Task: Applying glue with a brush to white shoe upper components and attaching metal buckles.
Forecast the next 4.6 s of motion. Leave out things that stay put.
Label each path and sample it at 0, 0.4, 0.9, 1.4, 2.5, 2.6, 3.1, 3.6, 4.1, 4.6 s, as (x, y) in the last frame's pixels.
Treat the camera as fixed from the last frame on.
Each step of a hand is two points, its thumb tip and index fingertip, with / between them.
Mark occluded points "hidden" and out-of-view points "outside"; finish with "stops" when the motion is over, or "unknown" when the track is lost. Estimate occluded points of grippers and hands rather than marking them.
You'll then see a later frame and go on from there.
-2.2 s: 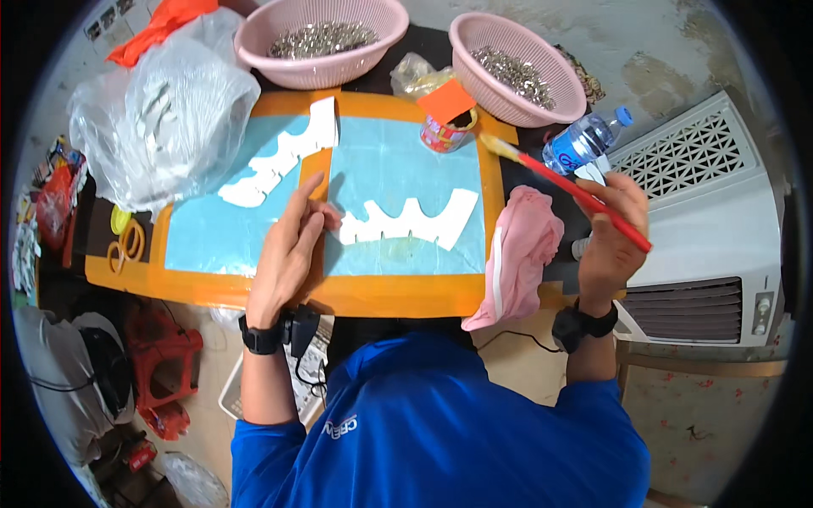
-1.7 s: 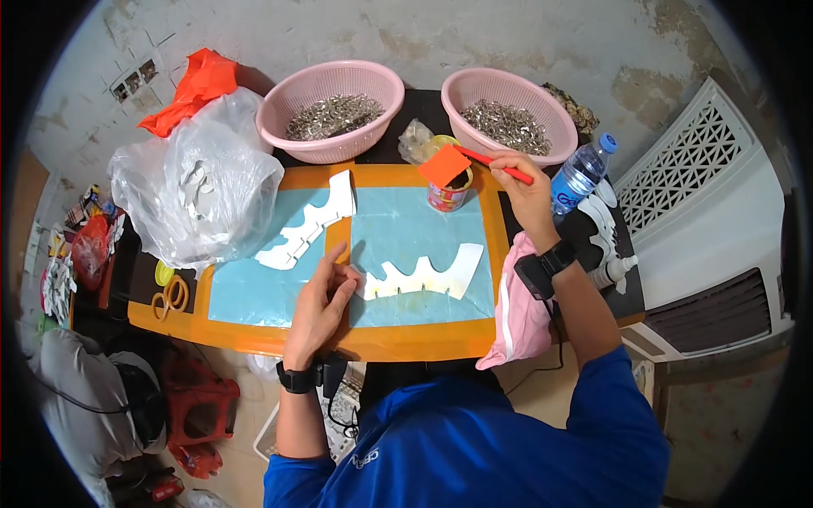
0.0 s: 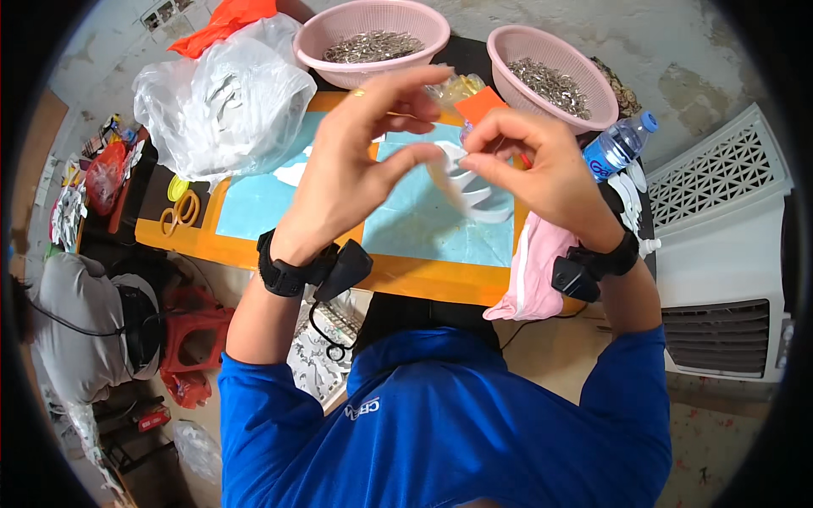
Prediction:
white scalloped shoe upper piece: (455, 184) (412, 218) (362, 223) (416, 131) (434, 182) stops
left hand: (434, 145)/(445, 73) (349, 125)/(347, 83) (332, 240)/(331, 205) (366, 228)/(348, 191) (378, 198)/(382, 164) (375, 200)/(382, 169) (375, 193)/(379, 183) (372, 173)/(361, 158) (358, 121)/(357, 111) (365, 129)/(368, 123)
right hand: (470, 164)/(473, 154) (441, 205)/(447, 167) (408, 252)/(407, 224) (440, 137)/(437, 139) (483, 170)/(495, 156) (477, 178)/(492, 158) (485, 186)/(496, 180) (561, 94)/(564, 90) (545, 115)/(540, 108) (553, 87)/(561, 86)

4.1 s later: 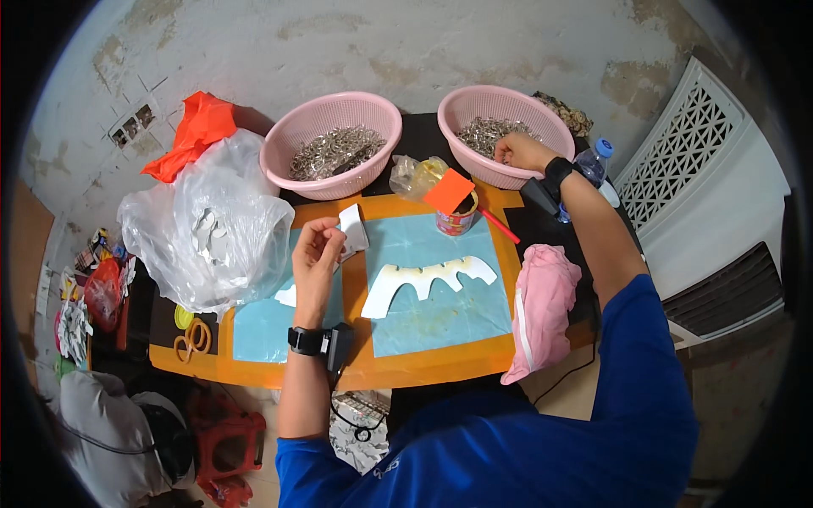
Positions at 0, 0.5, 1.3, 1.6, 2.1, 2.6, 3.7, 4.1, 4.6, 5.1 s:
oval metal buckle: hidden hidden hidden hidden hidden hidden hidden hidden (388, 278) (382, 300)
left hand: (340, 233)/(337, 223) (349, 240)/(350, 233) (358, 241)/(358, 236) (404, 235)/(397, 214) (393, 232)/(398, 216) (383, 242)/(382, 230) (379, 246)/(391, 251) (391, 256)/(393, 265) (390, 267)/(388, 272) (403, 279)/(396, 281)
right hand: (508, 168)/(501, 163) (509, 139)/(515, 136) (515, 124)/(518, 123) (458, 167)/(454, 160) (516, 118)/(510, 107) (412, 230)/(405, 217) (397, 253)/(382, 244) (399, 260)/(384, 252) (396, 241)/(393, 234) (400, 254)/(400, 253)

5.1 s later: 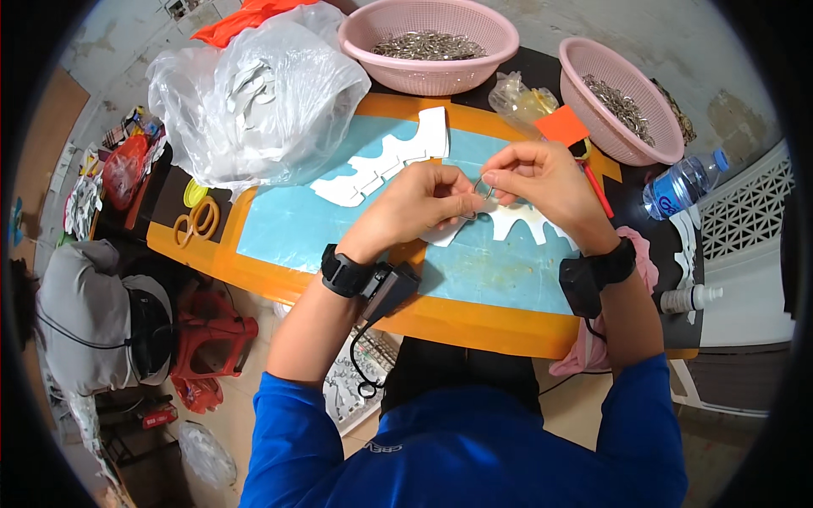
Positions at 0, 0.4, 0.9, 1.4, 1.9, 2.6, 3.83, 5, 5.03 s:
oval metal buckle: (448, 225) (435, 245) (438, 246) (444, 244) hidden hidden (451, 232) (446, 196) (446, 196)
left hand: (480, 208)/(468, 209) (452, 240)/(460, 216) (449, 238)/(461, 224) (449, 234)/(463, 222) (455, 235)/(470, 214) (451, 238)/(472, 212) (453, 223)/(461, 204) (450, 183)/(448, 167) (450, 182)/(446, 166)
right hand: (489, 176)/(486, 176) (487, 167)/(488, 164) (478, 177)/(482, 178) (477, 178)/(484, 179) (480, 179)/(486, 181) (479, 181)/(485, 168) (498, 180)/(481, 153) (485, 170)/(468, 146) (485, 169)/(468, 145)

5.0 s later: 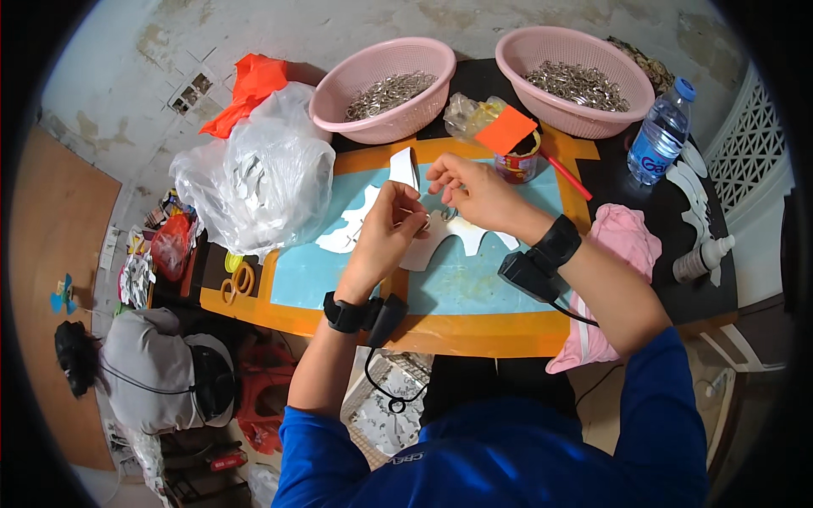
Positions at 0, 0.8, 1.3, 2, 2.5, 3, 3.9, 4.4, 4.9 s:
oval metal buckle: (423, 226) (459, 204) (472, 215) stops
left hand: (423, 213)/(417, 200) (427, 230)/(423, 218) (463, 280)/(476, 254) (473, 277)/(478, 242) (472, 277)/(478, 244) (471, 277)/(478, 244) (470, 252)/(455, 225) (458, 235)/(449, 218) (452, 232)/(448, 217)
right hand: (455, 192)/(433, 176) (469, 189)/(463, 174) (473, 187)/(467, 179) (475, 190)/(466, 179) (476, 189)/(468, 177) (476, 190)/(466, 174) (481, 200)/(465, 181) (469, 204)/(460, 184) (473, 195)/(458, 183)

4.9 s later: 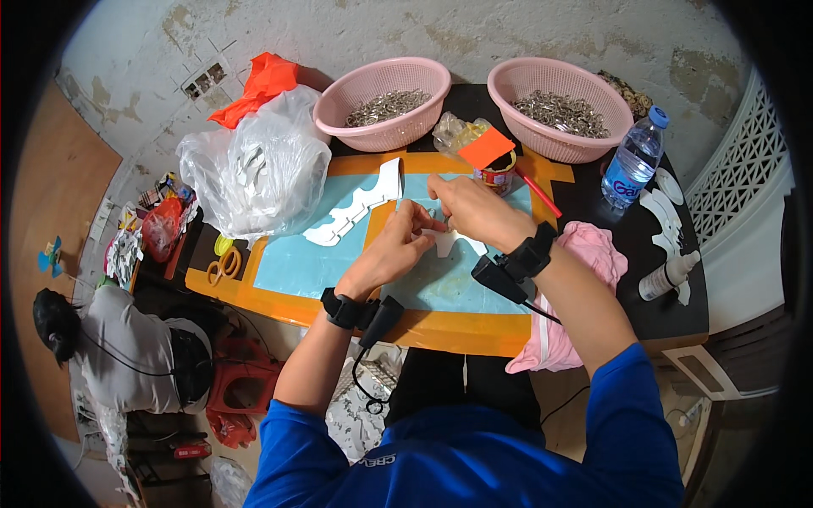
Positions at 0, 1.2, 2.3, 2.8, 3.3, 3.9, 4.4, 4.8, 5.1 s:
oval metal buckle: hidden hidden hidden hidden (396, 90) (438, 171) (488, 218) (478, 224) (477, 224)
left hand: (429, 237)/(427, 223) (382, 189)/(378, 179) (378, 139)/(383, 134) (379, 122)/(381, 118) (392, 78)/(397, 75) (433, 173)/(441, 166) (470, 279)/(476, 267) (472, 302)/(488, 270) (473, 308)/(489, 272)
right hand: (453, 205)/(440, 193) (455, 214)/(431, 203) (626, 142)/(615, 162) (624, 169)/(607, 182) (539, 119)/(514, 113) (451, 177)/(453, 170) (486, 210)/(482, 206) (474, 215)/(471, 205) (473, 214)/(474, 206)

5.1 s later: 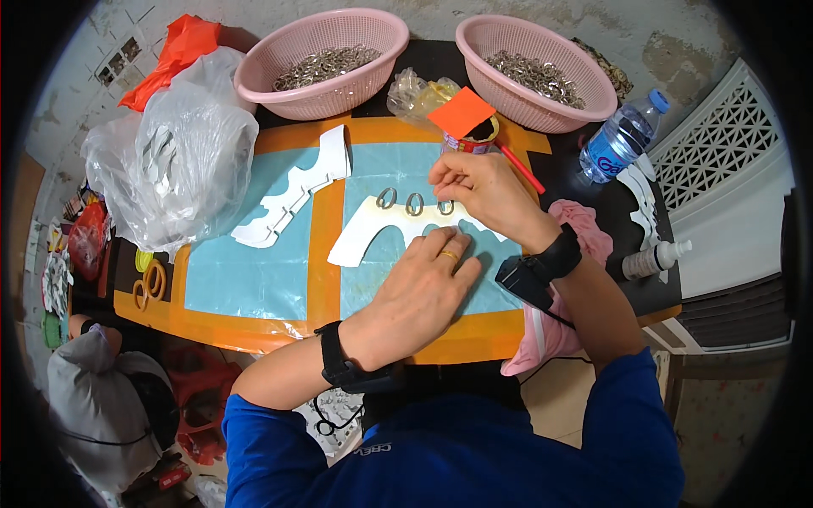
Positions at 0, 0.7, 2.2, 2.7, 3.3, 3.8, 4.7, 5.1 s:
left hand: (450, 304)/(469, 263) (449, 298)/(475, 265) (440, 293)/(474, 263) (440, 291)/(474, 262) (441, 217)/(438, 214) (433, 199)/(429, 197) (432, 204)/(425, 208) (431, 207)/(424, 206)
right hand: (441, 193)/(441, 182) (438, 188)/(451, 175) (454, 188)/(453, 174) (454, 201)/(455, 176) (456, 200)/(449, 172) (453, 203)/(443, 176) (451, 190)/(447, 165) (448, 194)/(437, 169)

